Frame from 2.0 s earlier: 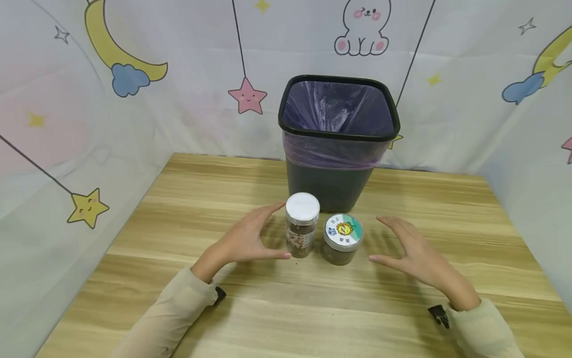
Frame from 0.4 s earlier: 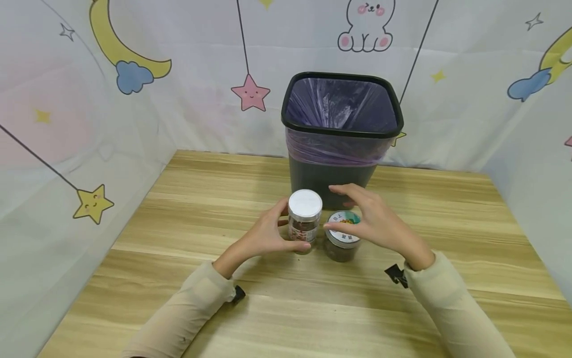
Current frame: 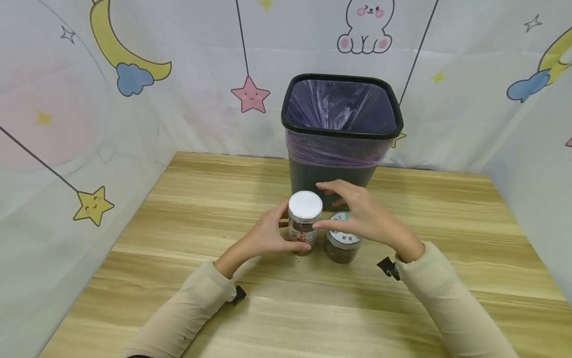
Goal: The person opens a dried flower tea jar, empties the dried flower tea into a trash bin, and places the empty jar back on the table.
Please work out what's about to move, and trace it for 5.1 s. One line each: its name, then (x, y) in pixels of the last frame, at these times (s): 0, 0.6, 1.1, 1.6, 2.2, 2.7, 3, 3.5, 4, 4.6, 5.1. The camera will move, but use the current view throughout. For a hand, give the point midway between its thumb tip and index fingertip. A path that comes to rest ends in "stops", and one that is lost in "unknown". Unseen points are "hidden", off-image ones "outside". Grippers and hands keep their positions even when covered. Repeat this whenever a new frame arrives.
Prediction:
white round jar lid: (306, 205) (305, 204) (305, 205) (310, 204) (317, 202) (324, 208) (326, 212) stops
dried flower tea: (302, 239) (302, 240) (301, 240) (303, 238) (301, 232) (300, 227) stops
right hand: (312, 206) (298, 208) (295, 210) (299, 207) (304, 205) (309, 209) (310, 215) (316, 221) (307, 212) (310, 219) (308, 212)

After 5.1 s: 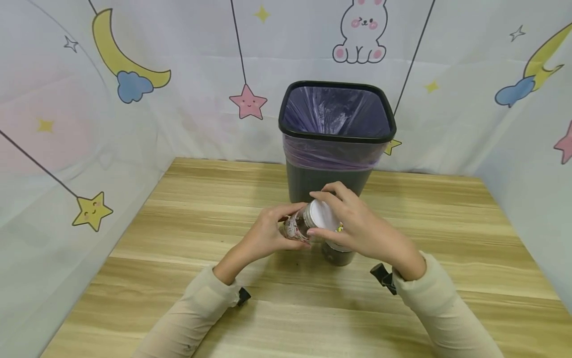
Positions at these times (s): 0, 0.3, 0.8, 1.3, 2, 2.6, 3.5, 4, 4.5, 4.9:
right hand: (305, 215) (306, 215) (304, 216) (306, 216) (311, 223) (307, 215) (314, 224) (305, 224) (308, 220) (312, 219)

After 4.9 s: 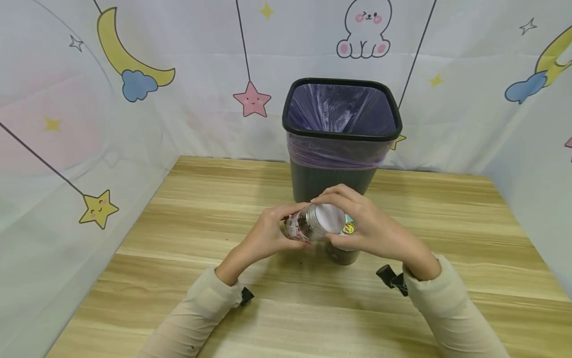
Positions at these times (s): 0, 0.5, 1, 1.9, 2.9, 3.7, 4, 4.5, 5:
clear plastic tea jar: (304, 224) (304, 222) (307, 220) (307, 220) (299, 216) (292, 209) (287, 204) (275, 189) (266, 171)
white round jar lid: (330, 218) (340, 211) (362, 211) (406, 232) (403, 246) stops
dried flower tea: (294, 227) (292, 226) (295, 225) (294, 226) (290, 222) (283, 216) (279, 212) (269, 200) (260, 183)
left hand: (306, 225) (304, 223) (304, 223) (304, 224) (297, 220) (289, 214) (285, 209) (274, 193) (266, 173)
right hand: (315, 218) (325, 212) (349, 211) (390, 229) (387, 245) (386, 232) (392, 205) (394, 159) (385, 132)

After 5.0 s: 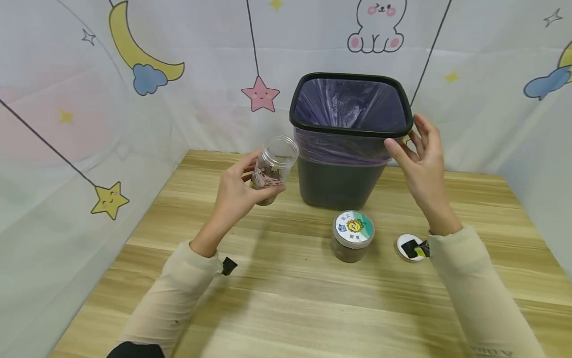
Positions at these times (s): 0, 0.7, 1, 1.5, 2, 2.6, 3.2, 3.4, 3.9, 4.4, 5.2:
clear plastic tea jar: (273, 167) (268, 130) (266, 110) (277, 94) (274, 85) (282, 81) (284, 81) (284, 79) (285, 78) (286, 78) (286, 73)
dried flower tea: (266, 179) (259, 144) (256, 125) (264, 107) (254, 97) (270, 94) (295, 97) (300, 97) (309, 99) stops
left hand: (272, 169) (267, 135) (264, 115) (270, 96) (277, 83) (283, 82) (287, 83) (287, 80) (293, 74) (298, 72) (298, 66)

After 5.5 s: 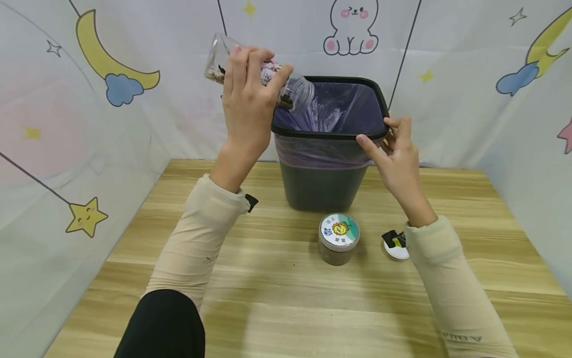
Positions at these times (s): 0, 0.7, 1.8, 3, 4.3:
left hand: (273, 70) (272, 70) (272, 69) (277, 67) (289, 81)

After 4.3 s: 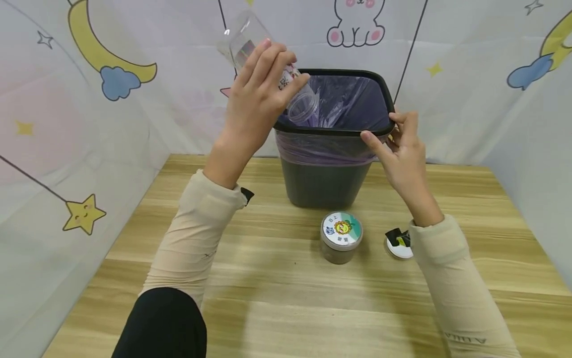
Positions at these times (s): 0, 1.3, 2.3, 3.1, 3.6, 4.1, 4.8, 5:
clear plastic tea jar: (269, 69) (257, 77) (260, 89) (255, 96) (250, 111) (254, 137) (266, 175) (269, 182)
left hand: (291, 75) (271, 71) (256, 90) (245, 102) (246, 118) (252, 144) (264, 178) (268, 184)
right hand: (370, 128) (371, 127) (374, 126) (379, 125) (381, 131) (379, 139) (376, 150) (379, 153)

